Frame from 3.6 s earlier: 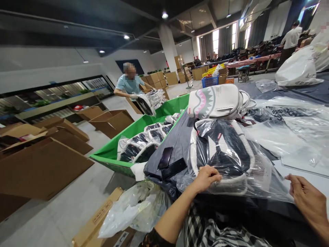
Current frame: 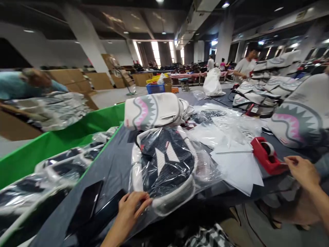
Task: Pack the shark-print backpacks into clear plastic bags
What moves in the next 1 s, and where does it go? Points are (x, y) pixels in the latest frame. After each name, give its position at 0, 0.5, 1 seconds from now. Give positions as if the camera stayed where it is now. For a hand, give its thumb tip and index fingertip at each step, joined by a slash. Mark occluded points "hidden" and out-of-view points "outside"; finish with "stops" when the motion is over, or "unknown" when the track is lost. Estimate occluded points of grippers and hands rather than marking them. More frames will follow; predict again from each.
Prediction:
shark-print backpack: (166, 165) (165, 166) (172, 162)
left hand: (151, 199)/(148, 202) (149, 199)/(143, 205) (153, 196)/(146, 190)
right hand: (284, 156)/(286, 161) (289, 161)/(291, 168) (199, 175)/(204, 180)

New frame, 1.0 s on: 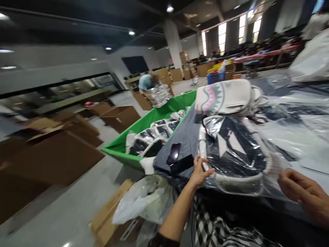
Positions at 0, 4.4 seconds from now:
shark-print backpack: (234, 151) (154, 128)
clear plastic bag: (239, 156) (154, 128)
shark-print backpack: (224, 97) (242, 157)
left hand: (213, 171)/(208, 163) (203, 125)/(200, 125)
right hand: (278, 175)/(281, 185) (225, 138)/(221, 138)

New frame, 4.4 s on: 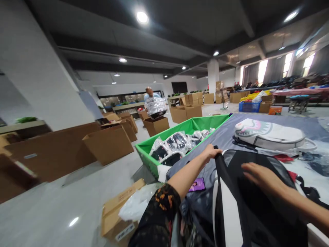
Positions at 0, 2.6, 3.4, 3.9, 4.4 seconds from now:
shark-print backpack: (257, 202) (265, 203) (268, 201) (261, 203) (255, 191)
left hand: (223, 153)/(220, 152) (263, 167)/(265, 157) (283, 178)/(283, 168) (280, 191)/(282, 194) (252, 191)/(247, 188)
right hand: (244, 174)/(240, 173) (305, 168)/(308, 180) (283, 163)/(289, 165) (300, 167)/(298, 163) (252, 161)/(252, 154)

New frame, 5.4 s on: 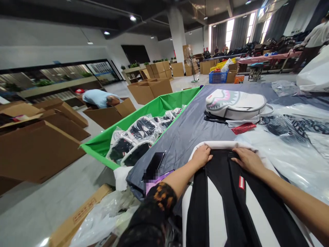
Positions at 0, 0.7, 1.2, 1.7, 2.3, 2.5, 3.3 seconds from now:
shark-print backpack: (229, 198) (230, 179) (229, 179) (228, 189) (229, 187) (228, 189) (227, 185)
left hand: (211, 155)/(209, 152) (232, 162)/(225, 148) (231, 154)/(228, 145) (236, 197)/(236, 192) (223, 210)/(237, 192) (225, 200)/(234, 187) (237, 183)/(233, 162)
right hand: (233, 157)/(232, 151) (242, 142)/(236, 136) (237, 151)/(232, 144) (227, 187)/(221, 175) (226, 246)/(218, 243) (225, 236)/(222, 234) (244, 152)/(239, 152)

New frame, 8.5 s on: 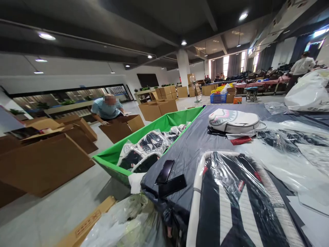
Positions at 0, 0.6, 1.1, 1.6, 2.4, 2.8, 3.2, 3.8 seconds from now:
clear plastic bag: hidden hidden (227, 182) (227, 181) (226, 187) (219, 183) stops

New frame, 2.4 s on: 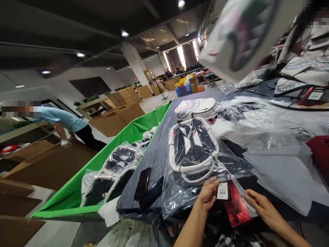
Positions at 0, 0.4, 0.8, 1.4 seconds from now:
left hand: (222, 179)/(221, 178) (221, 179)/(219, 179) (219, 179)/(215, 177) (220, 180)/(214, 179)
right hand: (241, 195)/(239, 201) (243, 208)/(237, 193) (251, 196)/(247, 189) (238, 206)/(235, 190)

